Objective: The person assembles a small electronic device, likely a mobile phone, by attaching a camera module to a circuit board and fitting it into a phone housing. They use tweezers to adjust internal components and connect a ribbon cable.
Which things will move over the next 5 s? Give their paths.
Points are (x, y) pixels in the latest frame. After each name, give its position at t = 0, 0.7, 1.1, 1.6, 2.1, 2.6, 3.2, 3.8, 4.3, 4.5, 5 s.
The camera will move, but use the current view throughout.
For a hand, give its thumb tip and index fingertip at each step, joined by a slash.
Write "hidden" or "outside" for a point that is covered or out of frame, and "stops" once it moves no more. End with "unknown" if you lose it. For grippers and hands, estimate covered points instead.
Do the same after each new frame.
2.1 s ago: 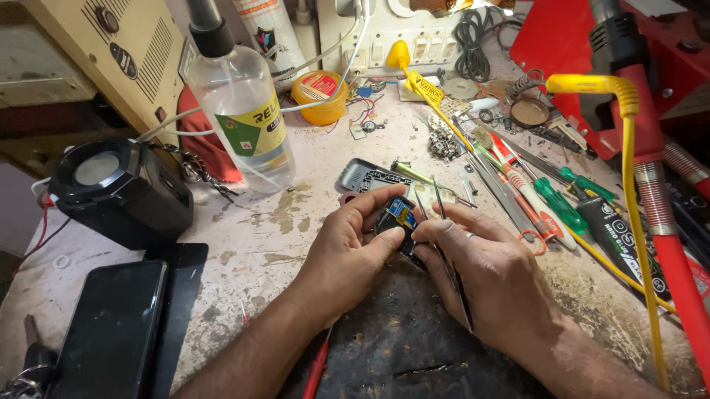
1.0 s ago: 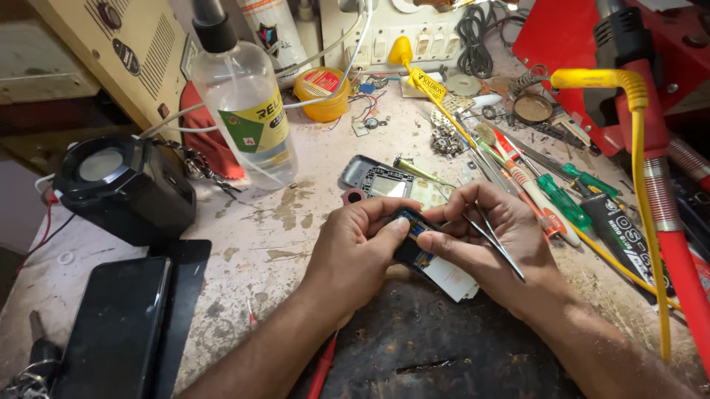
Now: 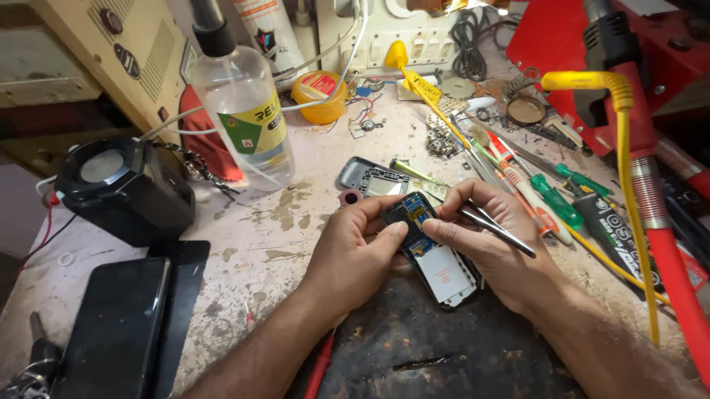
phone body with circuit board and screen: (430, 249) (413, 255) (403, 238) (411, 257) (389, 245) (390, 246) (415, 269) (417, 271) (423, 263) (425, 253) (431, 252)
metal tweezers: (496, 228) (490, 233) (498, 234) (486, 246) (452, 270) (464, 288) (491, 264) (488, 264) (523, 265) (526, 232) (525, 226)
left hand: (405, 223)/(414, 202) (402, 216)/(412, 210) (390, 212)/(398, 190) (406, 240)/(409, 201) (372, 218)/(377, 195) (374, 214)/(392, 191) (398, 229)/(420, 206) (415, 245)/(427, 208) (413, 245)/(426, 200) (411, 237)/(420, 188) (419, 243)/(429, 184)
right hand: (431, 227)/(445, 214) (423, 231)/(439, 219) (441, 221)/(447, 210) (424, 237)/(439, 231) (409, 298)/(425, 270) (413, 281)/(425, 260) (441, 227)/(449, 223) (442, 228)/(448, 223) (458, 216)/(478, 205) (467, 220)/(488, 200) (467, 226)/(485, 203)

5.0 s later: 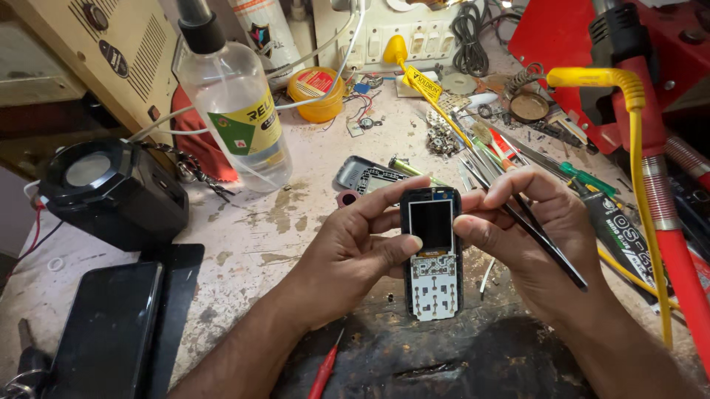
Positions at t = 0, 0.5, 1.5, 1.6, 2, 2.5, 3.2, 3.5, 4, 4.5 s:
phone body with circuit board and screen: (432, 254) (434, 253) (410, 223) (409, 222) (411, 222) (413, 217) (404, 212) (400, 206) (399, 201) (349, 177)
metal tweezers: (530, 227) (534, 229) (504, 250) (505, 253) (508, 255) (506, 249) (500, 251) (502, 250) (515, 240) (531, 221)
left hand: (420, 245)/(430, 182) (418, 251)/(432, 185) (395, 214)/(391, 160) (394, 211)/(389, 159) (395, 206)/(388, 162) (415, 241)/(382, 178) (409, 236)/(386, 180) (411, 231)/(389, 183) (409, 228)/(382, 170) (353, 199)/(332, 146)
right hand: (469, 227)/(489, 203) (470, 228)/(493, 205) (440, 248)/(453, 234) (432, 255)/(450, 243) (432, 251)/(453, 242) (438, 242)/(453, 237) (428, 247)/(452, 241) (427, 246)/(454, 238) (444, 217)/(449, 227) (484, 197)/(475, 178)

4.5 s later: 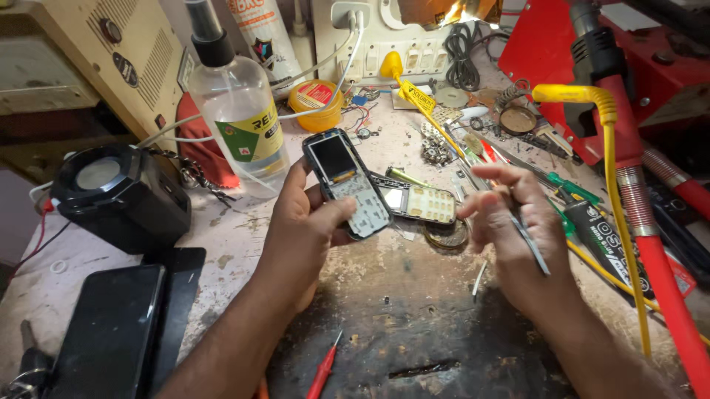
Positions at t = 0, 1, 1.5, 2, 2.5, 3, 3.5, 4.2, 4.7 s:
phone body with circuit board and screen: (347, 184) (364, 203) (388, 227) (409, 277) (336, 211) (358, 227) (372, 237) (365, 268) (365, 268)
metal tweezers: (515, 222) (406, 263) (441, 297) stops
phone front cover with keypad: (414, 201) (414, 201) (414, 201) (414, 201) (409, 198) (436, 126) (404, 157) (349, 177) (362, 190)
white and orange toothbrush: (488, 157) (488, 157) (488, 157) (488, 157) (488, 157) (488, 157) (488, 157) (494, 150) (477, 128)
left hand: (351, 205)/(331, 154) (365, 196)/(371, 161) (384, 219)/(399, 188) (408, 246)/(431, 236) (339, 197)/(335, 186) (353, 211)/(360, 196) (364, 235)/(362, 204) (356, 205)/(359, 180) (359, 217)/(366, 164)
right hand: (476, 203)/(467, 184) (440, 287)/(403, 287) (465, 204)/(458, 197) (388, 158)/(406, 118) (424, 204)/(439, 174) (444, 142)/(450, 138) (408, 170)/(419, 148) (481, 166)/(495, 148) (476, 135)/(477, 118)

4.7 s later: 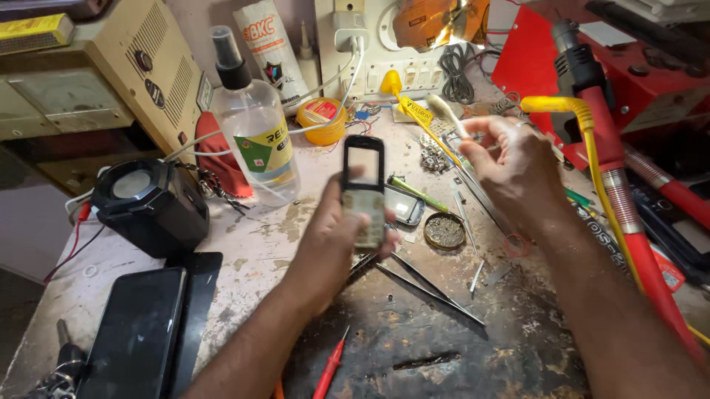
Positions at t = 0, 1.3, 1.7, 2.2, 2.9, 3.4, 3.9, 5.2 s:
phone front cover with keypad: (363, 193) (464, 253) (453, 248) (451, 252) (451, 243) (456, 260) (427, 233) (387, 205)
white and orange toothbrush: (466, 136) (528, 279) (543, 259) (570, 254) (492, 325) (590, 245) (519, 218) (530, 175)
left hand: (360, 220)/(365, 172) (455, 287)/(465, 225) (445, 279)/(454, 212) (438, 266)/(457, 216) (438, 243)/(457, 217) (442, 258)/(462, 238) (419, 238)/(421, 213) (366, 210)/(366, 168)
right hand: (466, 143)/(466, 128) (546, 278)/(531, 265) (538, 273)/(535, 262) (554, 285)/(554, 273) (488, 337)/(490, 324) (577, 269)/(578, 257) (525, 224)/(512, 198) (431, 209)/(430, 139)

